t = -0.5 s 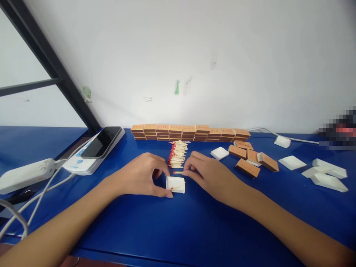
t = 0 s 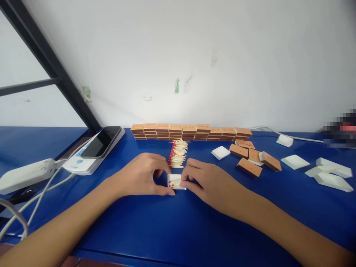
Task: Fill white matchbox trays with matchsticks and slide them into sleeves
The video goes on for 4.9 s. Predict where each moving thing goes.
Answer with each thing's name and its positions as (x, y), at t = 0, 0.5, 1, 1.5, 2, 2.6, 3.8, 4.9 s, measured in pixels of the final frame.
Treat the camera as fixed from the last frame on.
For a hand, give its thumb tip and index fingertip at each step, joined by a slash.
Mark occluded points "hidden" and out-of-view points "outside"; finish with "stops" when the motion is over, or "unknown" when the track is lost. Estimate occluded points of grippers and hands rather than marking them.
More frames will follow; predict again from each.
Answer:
right hand: (183, 181)/(186, 184) (181, 181)/(182, 185) (182, 170)/(180, 172) (182, 169)/(183, 173) (181, 168)/(179, 170) (186, 167)/(187, 170) (182, 169)/(183, 172) (182, 167)/(183, 171)

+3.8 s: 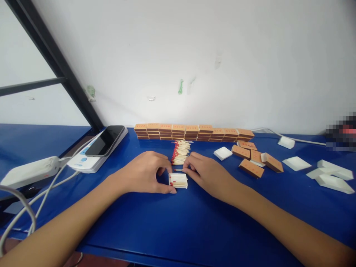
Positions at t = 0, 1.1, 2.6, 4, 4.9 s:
right hand: (186, 168)/(187, 171) (185, 167)/(187, 170) (185, 167)/(183, 168) (185, 171)/(185, 177) (182, 166)/(180, 167)

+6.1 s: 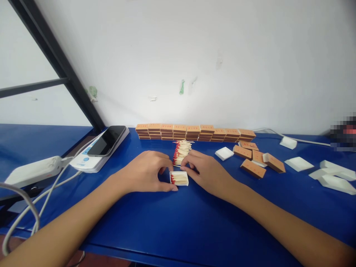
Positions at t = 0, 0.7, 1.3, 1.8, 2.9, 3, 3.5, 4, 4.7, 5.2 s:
right hand: (184, 167)/(184, 170) (186, 166)/(185, 168) (186, 170)/(187, 174) (187, 166)/(188, 169) (193, 161)/(195, 165) (192, 162)/(194, 166) (186, 165)/(185, 168) (185, 165)/(185, 168) (184, 165)/(181, 166) (185, 166)/(186, 169)

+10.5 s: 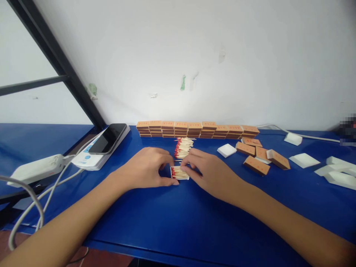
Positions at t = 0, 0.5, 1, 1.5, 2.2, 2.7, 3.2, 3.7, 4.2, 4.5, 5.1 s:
white matchbox tray: (180, 173) (180, 174) (182, 180) (182, 178) (180, 174) stops
left hand: (180, 185)/(173, 171) (178, 186)/(172, 172) (178, 193)/(174, 177) (179, 191)/(174, 176) (179, 186)/(173, 172) stops
right hand: (185, 166)/(185, 170) (189, 163)/(195, 168) (191, 165)/(189, 167) (183, 162)/(183, 162) (184, 164)/(186, 167) (188, 161)/(188, 162) (186, 164)/(186, 165) (185, 164)/(187, 167) (186, 161)/(186, 164) (189, 159)/(190, 163) (188, 159)/(188, 161)

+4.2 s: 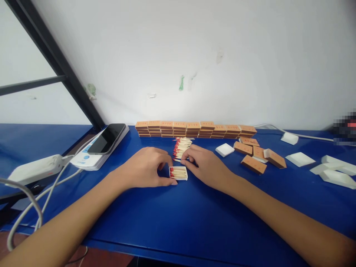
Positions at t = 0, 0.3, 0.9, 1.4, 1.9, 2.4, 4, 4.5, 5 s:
white matchbox tray: (178, 173) (178, 173) (178, 173) (178, 173) (178, 172) (178, 172) (179, 174) (179, 174) (182, 165)
left hand: (177, 185)/(171, 172) (176, 184)/(171, 171) (177, 185)/(171, 172) (176, 184)/(171, 171) (176, 184)/(171, 171) (176, 184)/(171, 171) (177, 186)/(173, 173) (177, 185)/(174, 172) (180, 175)/(175, 163)
right hand: (184, 161)/(184, 163) (187, 159)/(188, 163) (187, 159)/(186, 161) (187, 163)/(189, 163) (186, 162)/(188, 165) (186, 161)/(188, 165) (184, 172)/(182, 176) (187, 165)/(183, 167) unknown

